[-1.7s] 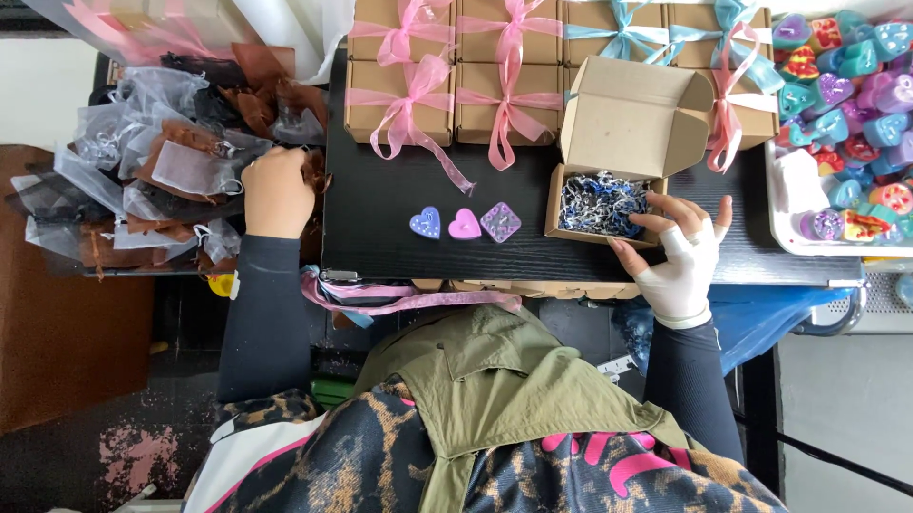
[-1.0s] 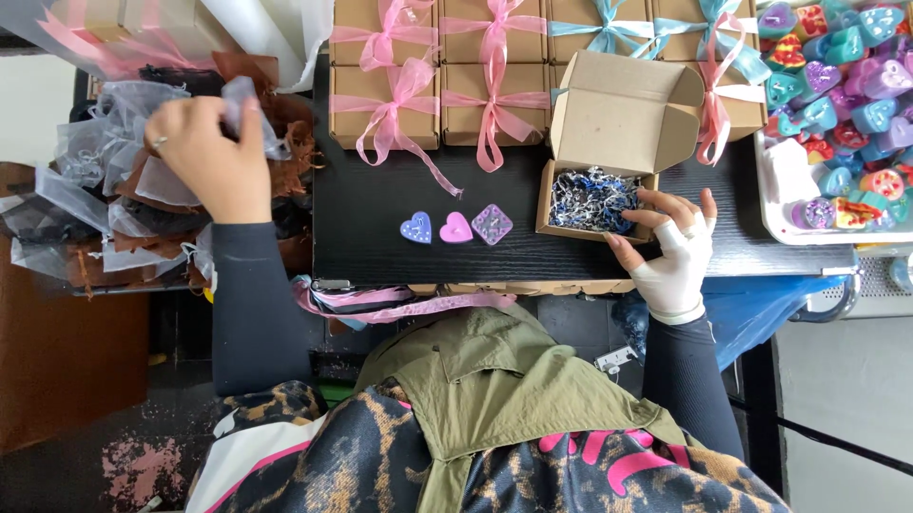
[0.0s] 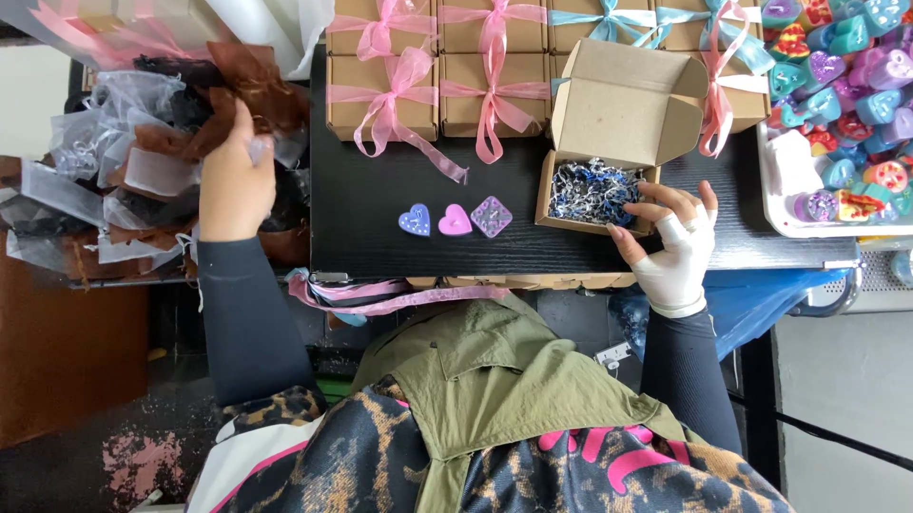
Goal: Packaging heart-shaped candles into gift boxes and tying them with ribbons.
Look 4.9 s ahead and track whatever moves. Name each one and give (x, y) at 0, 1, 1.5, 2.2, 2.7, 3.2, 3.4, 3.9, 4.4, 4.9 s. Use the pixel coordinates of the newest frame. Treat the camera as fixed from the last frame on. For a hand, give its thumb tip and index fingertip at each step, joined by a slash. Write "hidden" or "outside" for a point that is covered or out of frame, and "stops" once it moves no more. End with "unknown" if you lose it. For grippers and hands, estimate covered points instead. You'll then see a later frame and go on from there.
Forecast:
black organza pouch: hidden hidden hidden (274, 122) (468, 216) (576, 226) (594, 222) (548, 321) (539, 334) (483, 290)
white organza pouch: (258, 148) (220, 173) (288, 190) (240, 173) (397, 248) (430, 253) (444, 265) (488, 295) (489, 313) (447, 348)
left hand: (271, 144)/(251, 112) (208, 149)/(199, 158) (293, 201)/(296, 175) (259, 140)/(261, 148) (439, 214)/(446, 215) (480, 237)/(476, 215) (482, 240)/(480, 235) (528, 282)/(527, 280) (523, 289)/(526, 279) (496, 343)/(511, 307)
right hand: (611, 230)/(630, 212) (614, 228)/(634, 211) (615, 228)/(637, 211) (618, 225)/(637, 211) (595, 244)/(604, 228) (591, 240)/(623, 180) (611, 234)/(653, 179) (703, 255)/(617, 227) (580, 338)/(601, 314) (511, 270)/(527, 257)

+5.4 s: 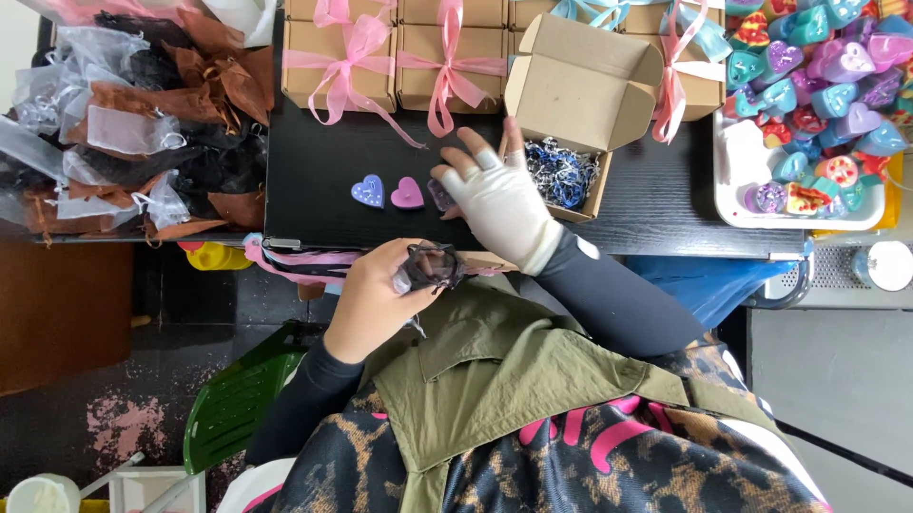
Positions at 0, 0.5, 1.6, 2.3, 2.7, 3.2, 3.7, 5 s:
purple square candle: (442, 195) (508, 263) (525, 274) (500, 279) (480, 263) (498, 277) (514, 275) (574, 210)
black organza pouch: (431, 266) (462, 264) (522, 277) (501, 268) (479, 255) (502, 265) (518, 270) (576, 204)
white organza pouch: (404, 284) hidden (476, 285) hidden hidden hidden hidden hidden
open cardboard box with paper filler: (571, 124) (571, 124) (571, 124) (571, 124) (571, 124) (571, 124) (571, 124) (569, 144)
left hand: (440, 289)/(435, 255) (468, 284)/(469, 243) (519, 314)/(519, 265) (481, 232)/(509, 222) (445, 204)/(482, 212) (474, 219)/(504, 226) (482, 217)/(502, 223) (510, 240)/(539, 217)
right hand: (454, 217)/(439, 175) (499, 298)/(497, 243) (535, 308)/(559, 280) (534, 277)/(551, 259) (597, 308)/(619, 303) (526, 301)/(552, 278) (530, 297)/(535, 231) (564, 207)/(574, 179)

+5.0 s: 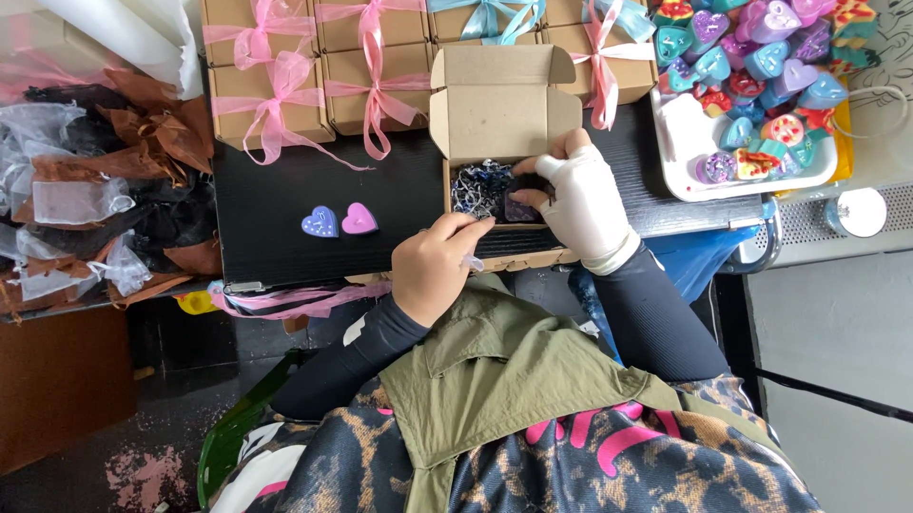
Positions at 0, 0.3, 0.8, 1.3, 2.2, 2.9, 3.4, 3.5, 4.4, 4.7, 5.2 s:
pink heart candle: (358, 219) (358, 219) (401, 223) (506, 260) (501, 268) (532, 279) (523, 282) (527, 291) (568, 267) (519, 282) (513, 275)
white organza pouch: hidden hidden hidden (448, 275) (462, 240) (466, 242) (475, 240) (476, 261) (482, 272) (481, 271) (492, 273)
white organza pouch: hidden hidden hidden hidden (421, 260) (417, 260) (414, 265) (394, 256) hidden hidden hidden
left hand: (467, 246)/(489, 220) (432, 236)/(412, 203) (413, 240)/(386, 196) (480, 271)/(486, 218) (464, 250)/(449, 223) (449, 236)/(452, 228) (434, 239)/(437, 210) (418, 233)/(423, 207) (486, 309)/(501, 252) (480, 291)/(482, 250) (485, 294)/(484, 256)
right hand: (515, 205)/(521, 176) (530, 199)/(555, 164) (563, 221)/(571, 223) (516, 279)/(491, 226) (505, 300)/(495, 248) (530, 309)/(514, 264) (528, 304)/(513, 256) (534, 308)/(516, 267) (561, 310)/(561, 251) (520, 314)/(522, 257) (521, 304)/(523, 264)

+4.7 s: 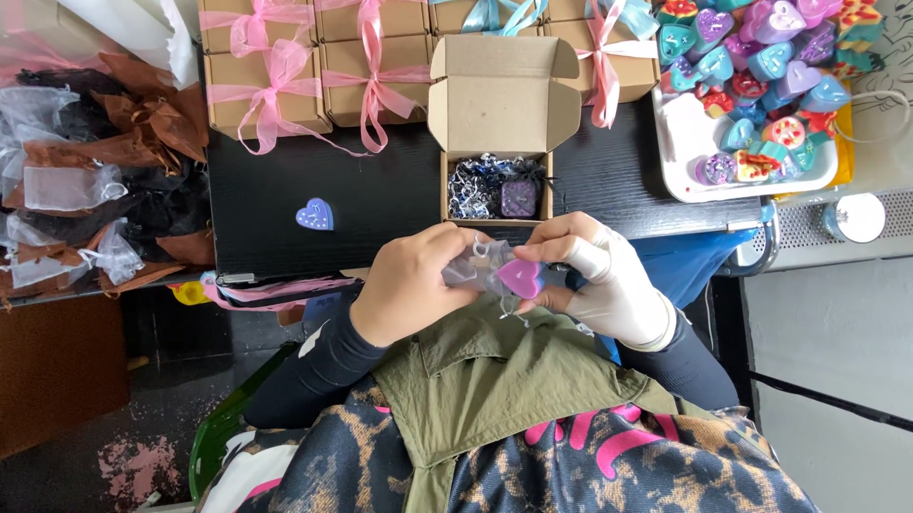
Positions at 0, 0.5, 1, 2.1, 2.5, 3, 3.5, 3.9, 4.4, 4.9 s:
pink heart candle: (521, 278) (515, 270) (486, 268) (476, 297) (505, 276) (497, 251) (470, 180) (465, 182) (474, 182) (474, 182)
blue heart candle: (314, 214) (314, 214) (314, 214) (314, 214) (314, 214) (314, 214) (314, 214) (314, 214) (314, 214) (426, 234)
white organza pouch: (482, 266) (493, 269) (485, 268) (486, 288) (510, 263) (501, 238) (470, 163) (464, 169) (476, 172) (476, 172)
white organza pouch: hidden hidden hidden hidden hidden (457, 259) (403, 253) (361, 249) (311, 244) (370, 250)
left hand: (481, 286)/(484, 245) (486, 289)/(486, 251) (507, 296)/(499, 250) (439, 217)/(470, 234) (506, 289)/(518, 249) (501, 282)/(459, 193) (451, 239)/(473, 221) (454, 237)/(473, 226) (355, 238)/(291, 192) (422, 242)/(410, 215)
right hand: (521, 310)/(524, 252) (522, 300)/(525, 259) (497, 321)/(499, 265) (561, 309)/(584, 292) (592, 234)/(598, 219) (505, 249)/(501, 206) (466, 173)/(478, 134) (475, 160)/(470, 121) (502, 189)/(526, 134) (502, 231)/(513, 212)

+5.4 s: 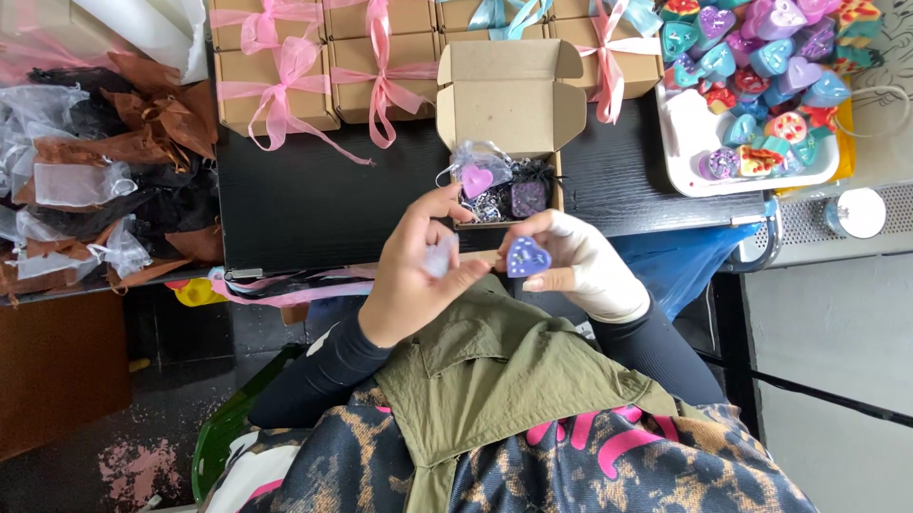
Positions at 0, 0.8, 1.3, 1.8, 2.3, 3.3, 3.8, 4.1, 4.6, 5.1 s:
blue heart candle: (526, 258) (481, 297) (490, 291) (519, 297) (536, 267) (486, 257) (476, 277) (463, 282) (450, 275) (443, 267)
white organza pouch: (439, 256) (417, 228) (442, 233) (464, 256) (454, 257) (470, 252) (478, 265) (466, 272) (458, 272) (448, 264)
left hand: (488, 270)/(464, 195) (363, 243)/(427, 170) (400, 236)/(430, 178) (459, 264)/(467, 231) (444, 241)/(460, 250) (475, 265)/(491, 243) (463, 258)/(488, 239) (462, 250)/(477, 249) (437, 217)/(449, 228) (418, 213)/(427, 212)
right hand: (526, 287)/(510, 236) (479, 331)/(474, 280) (484, 325)/(482, 273) (519, 324)/(517, 273) (535, 310)/(552, 244) (484, 293)/(506, 249) (505, 283)/(517, 266) (490, 295)/(500, 285) (492, 315)/(521, 306) (515, 339)/(541, 316)

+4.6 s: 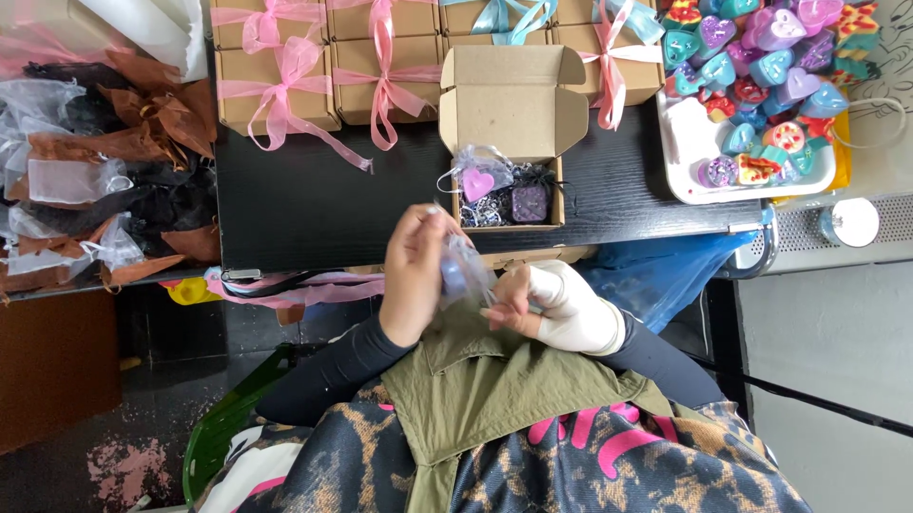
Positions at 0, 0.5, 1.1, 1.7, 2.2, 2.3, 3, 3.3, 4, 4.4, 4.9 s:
blue heart candle: (454, 274) (447, 266) (510, 230) (499, 222) (502, 220) (500, 221) stops
white organza pouch: (461, 271) (452, 263) (521, 224) (505, 217) stops
left hand: (441, 215)/(452, 226) (422, 211)/(431, 210) (457, 217)/(447, 209) (482, 248)/(475, 240) (484, 235)/(482, 222) (486, 226)/(489, 209) (479, 219)/(489, 209) (466, 212)/(446, 180) (474, 222)/(460, 215) (485, 259)/(466, 232) (481, 255)/(472, 217)
right hand: (495, 315)/(525, 306) (519, 340)/(545, 317) (520, 241)/(538, 223) (503, 217)/(521, 202) (504, 228)/(519, 209) (505, 228)/(516, 214) (531, 213)/(538, 193) (531, 232)/(562, 189) (540, 240)/(538, 234) (513, 285)/(519, 241) (504, 265)/(493, 240)

